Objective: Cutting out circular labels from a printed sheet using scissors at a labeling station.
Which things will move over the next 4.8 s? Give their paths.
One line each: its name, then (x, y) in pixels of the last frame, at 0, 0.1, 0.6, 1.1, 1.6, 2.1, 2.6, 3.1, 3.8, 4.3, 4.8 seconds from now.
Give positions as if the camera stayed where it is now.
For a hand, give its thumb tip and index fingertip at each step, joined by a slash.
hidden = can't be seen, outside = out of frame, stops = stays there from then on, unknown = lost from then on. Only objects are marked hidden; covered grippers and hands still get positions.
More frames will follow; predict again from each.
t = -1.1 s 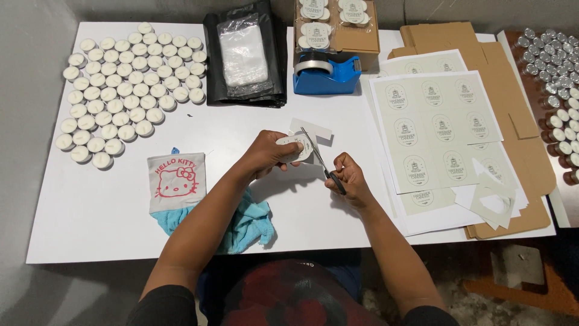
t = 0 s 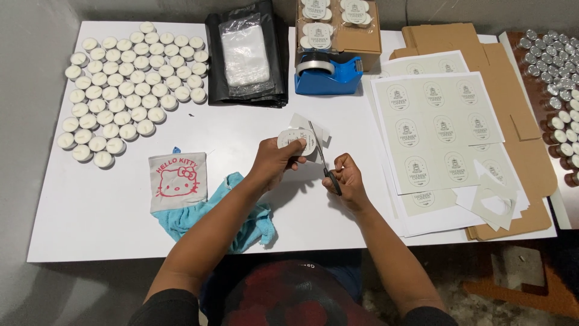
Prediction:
pale paper label border: (312, 135) (313, 136) (314, 135) (316, 136) (316, 136) (314, 136) (314, 137) (312, 137) (312, 147) (312, 155) (313, 157)
left hand: (306, 144)/(303, 147) (306, 147)/(303, 150) (307, 148)/(305, 150) (303, 148)/(299, 149) (302, 149)/(299, 149) (299, 149)/(296, 150) (299, 143)/(296, 147) (300, 148)/(298, 150) (298, 150)/(297, 152) stops

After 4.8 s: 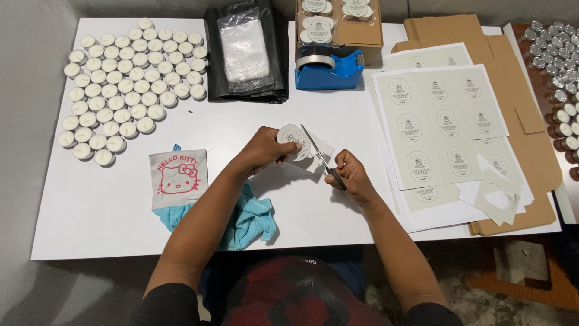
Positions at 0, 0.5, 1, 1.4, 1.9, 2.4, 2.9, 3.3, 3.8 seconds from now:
black-handled scissors: (323, 160) (325, 156) (332, 144) (359, 130) (390, 118) (389, 123) stops
oval printed label: (293, 141) (282, 142) (255, 146) (247, 151) stops
pale paper label border: (314, 153) (307, 150) (307, 150) (307, 150) (307, 150) (307, 150) (304, 147) (385, 116) (496, 175)
left hand: (296, 148)/(294, 148) (286, 149)/(283, 149) (255, 153)/(253, 147) (247, 158)/(244, 150) stops
right hand: (325, 178)/(340, 166) (322, 178)/(325, 159) (340, 167)/(336, 148) (364, 148)/(373, 135) (396, 133)/(400, 127) (357, 139)/(360, 145) (312, 167)/(317, 174) (380, 140)/(378, 148) (498, 183)/(493, 199)

